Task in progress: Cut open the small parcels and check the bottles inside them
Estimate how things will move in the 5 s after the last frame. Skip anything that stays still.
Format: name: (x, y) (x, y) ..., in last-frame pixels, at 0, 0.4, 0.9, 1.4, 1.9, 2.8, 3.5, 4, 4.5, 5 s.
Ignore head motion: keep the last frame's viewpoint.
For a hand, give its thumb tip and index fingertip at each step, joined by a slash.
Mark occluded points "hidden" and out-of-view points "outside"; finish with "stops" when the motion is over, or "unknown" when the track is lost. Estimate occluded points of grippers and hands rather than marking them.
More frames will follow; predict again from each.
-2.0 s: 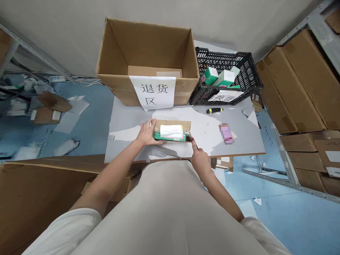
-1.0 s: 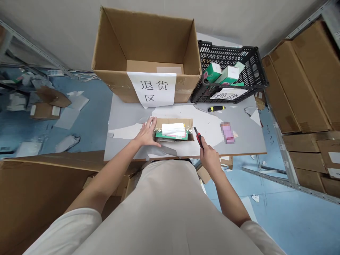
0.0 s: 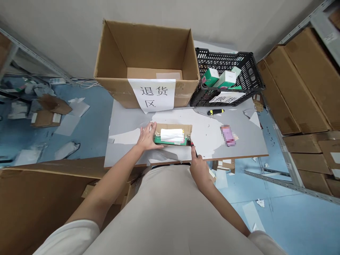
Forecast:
red and black utility knife: (193, 147) (201, 146) (199, 141) (196, 141) (194, 145) (194, 148) (194, 147) (191, 125) (192, 147) (195, 139)
green and white product box: (171, 139) (171, 139) (171, 139) (173, 137) (173, 138) (173, 138) (172, 138) (175, 131) (175, 132) (173, 129)
left hand: (164, 147)/(157, 122) (162, 152)/(154, 120) (158, 135)/(150, 121) (169, 125)/(165, 127) (175, 125)/(167, 127) (175, 125)/(166, 127) (164, 126)/(163, 127) (162, 143)/(161, 143) (165, 125)/(160, 115) (157, 119)/(156, 115)
right hand: (199, 164)/(193, 148) (205, 158)/(204, 145) (202, 151)/(203, 139) (200, 154)/(197, 141) (198, 159)/(194, 143) (200, 164)/(196, 150) (194, 149)/(194, 148) (191, 128)/(189, 127) (191, 150)/(192, 149) (194, 141)/(195, 141)

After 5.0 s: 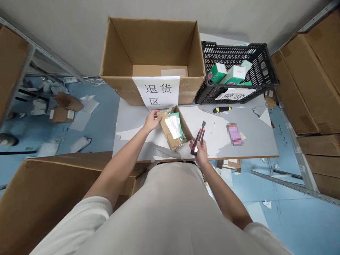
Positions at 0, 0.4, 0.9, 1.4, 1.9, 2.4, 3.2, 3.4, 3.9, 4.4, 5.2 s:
red and black utility knife: (199, 138) (199, 122) (207, 140) (205, 139) (197, 137) (193, 132) (216, 119) (215, 128) (208, 131) (168, 134) (160, 129)
green and white product box: (177, 127) (170, 129) (164, 129) stops
left hand: (161, 117)/(160, 113) (157, 142)/(152, 136) (189, 150)/(193, 144) (189, 148)/(192, 143) (188, 146)/(194, 142) (187, 146)/(193, 141) (186, 149)/(193, 142) (184, 150)/(190, 141) (164, 148)/(163, 140) (178, 147)/(177, 138) (176, 143)/(177, 139)
right hand: (198, 140)/(198, 140) (198, 125)/(199, 122) (212, 147)/(208, 139) (213, 144)/(207, 139) (203, 140)/(200, 137) (201, 135)/(198, 133) (219, 126)/(218, 116) (216, 134)/(218, 128) (209, 139)/(212, 132) (174, 138)/(169, 132) (167, 129)/(165, 128)

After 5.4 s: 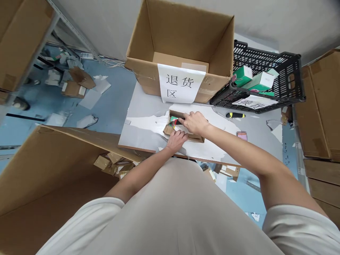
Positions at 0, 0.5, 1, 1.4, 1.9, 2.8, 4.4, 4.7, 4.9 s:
red and black utility knife: (177, 123) (183, 124) (187, 126) (200, 129) (222, 137) (221, 132) stops
green and white product box: (175, 122) (175, 122) (175, 122) (175, 122) (175, 122) (175, 122) (184, 131) stops
left hand: (186, 140)/(188, 136) (187, 139)/(186, 138) (187, 140)/(185, 139) (185, 143)/(185, 140) (185, 131)/(183, 126) (171, 110)/(171, 113) (174, 115)/(173, 116) stops
right hand: (186, 123)/(181, 121) (186, 121)/(182, 120) (192, 120)/(188, 116) (203, 132)/(197, 123) (217, 144)/(222, 139) (201, 142)/(203, 135) (182, 137)/(185, 134) unknown

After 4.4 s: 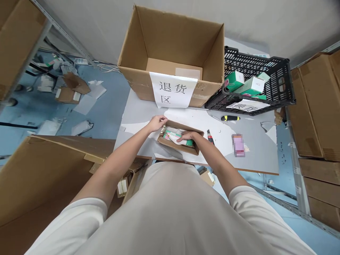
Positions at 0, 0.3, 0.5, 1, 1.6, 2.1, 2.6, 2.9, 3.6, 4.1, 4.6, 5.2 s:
small brown cardboard parcel: (180, 137) (179, 138) (179, 139) (181, 136) (171, 127) stops
green and white product box: (178, 137) (178, 138) (179, 138) (179, 130) (217, 117) (214, 132) (198, 148) (193, 152) (191, 159) (195, 166) (192, 165) (193, 151)
cardboard flap with white label: (176, 139) (176, 140) (176, 141) (175, 139) (203, 131) (212, 130) (202, 138) (197, 137) (219, 135) (222, 136) (226, 125) (203, 125)
left hand: (167, 121)/(167, 121) (167, 121)/(167, 121) (166, 121)/(167, 122) (166, 117)/(166, 118) (154, 113)/(154, 115) (154, 111)/(148, 107) (193, 166)/(197, 145) (188, 163)/(194, 147) (188, 171)/(194, 152) (189, 179)/(197, 158) (188, 176)/(195, 158) (191, 158)/(191, 145)

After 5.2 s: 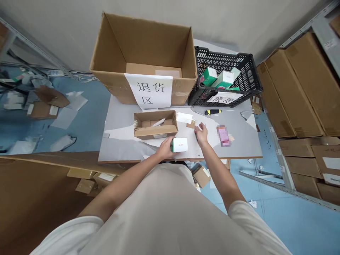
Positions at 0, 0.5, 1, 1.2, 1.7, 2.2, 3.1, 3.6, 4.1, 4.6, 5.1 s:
green and white product box: (179, 145) (177, 138) (177, 139) (178, 138) (179, 141) (179, 140) (181, 143) (180, 144) (178, 143) (176, 149) hidden
pale blue bottle: hidden hidden hidden hidden (176, 141) (176, 141) (179, 144) (182, 144) (189, 141) (185, 135) (178, 137)
left hand: (179, 153)/(177, 140) (178, 148)/(175, 133) (181, 147)/(175, 130) (176, 140)/(174, 129) (176, 151)/(176, 132) (178, 147)/(177, 133) (176, 147)/(178, 139) (180, 156)/(179, 138) (179, 155)/(173, 135) (181, 156)/(167, 128) (170, 157)/(178, 146)
right hand: (194, 127)/(197, 125) (177, 146)/(177, 138) (183, 130)/(186, 122) (186, 131)/(187, 125) (176, 144)/(177, 140) (179, 145)/(181, 138) (180, 149)/(182, 143) (181, 150)/(182, 142) (196, 146)/(201, 134) (196, 129)/(198, 118) (191, 114)/(186, 107)

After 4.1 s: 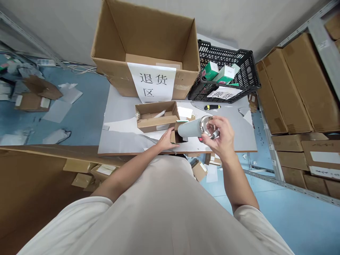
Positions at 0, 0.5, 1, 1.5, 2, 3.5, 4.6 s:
pale blue bottle: (195, 128) (191, 123) (184, 125) (186, 118) (186, 119) (190, 132) (179, 138)
left hand: (180, 147)/(175, 128) (184, 146)/(171, 119) (176, 144)/(182, 136) (173, 137)/(172, 128) (180, 144)/(171, 130) (181, 150)/(174, 128) (180, 148)/(175, 134)
right hand: (200, 135)/(205, 123) (203, 117)/(204, 106) (197, 103)/(191, 98) (206, 98)/(198, 92) (201, 99)/(197, 94) (196, 137)/(200, 126) (183, 136)/(189, 125)

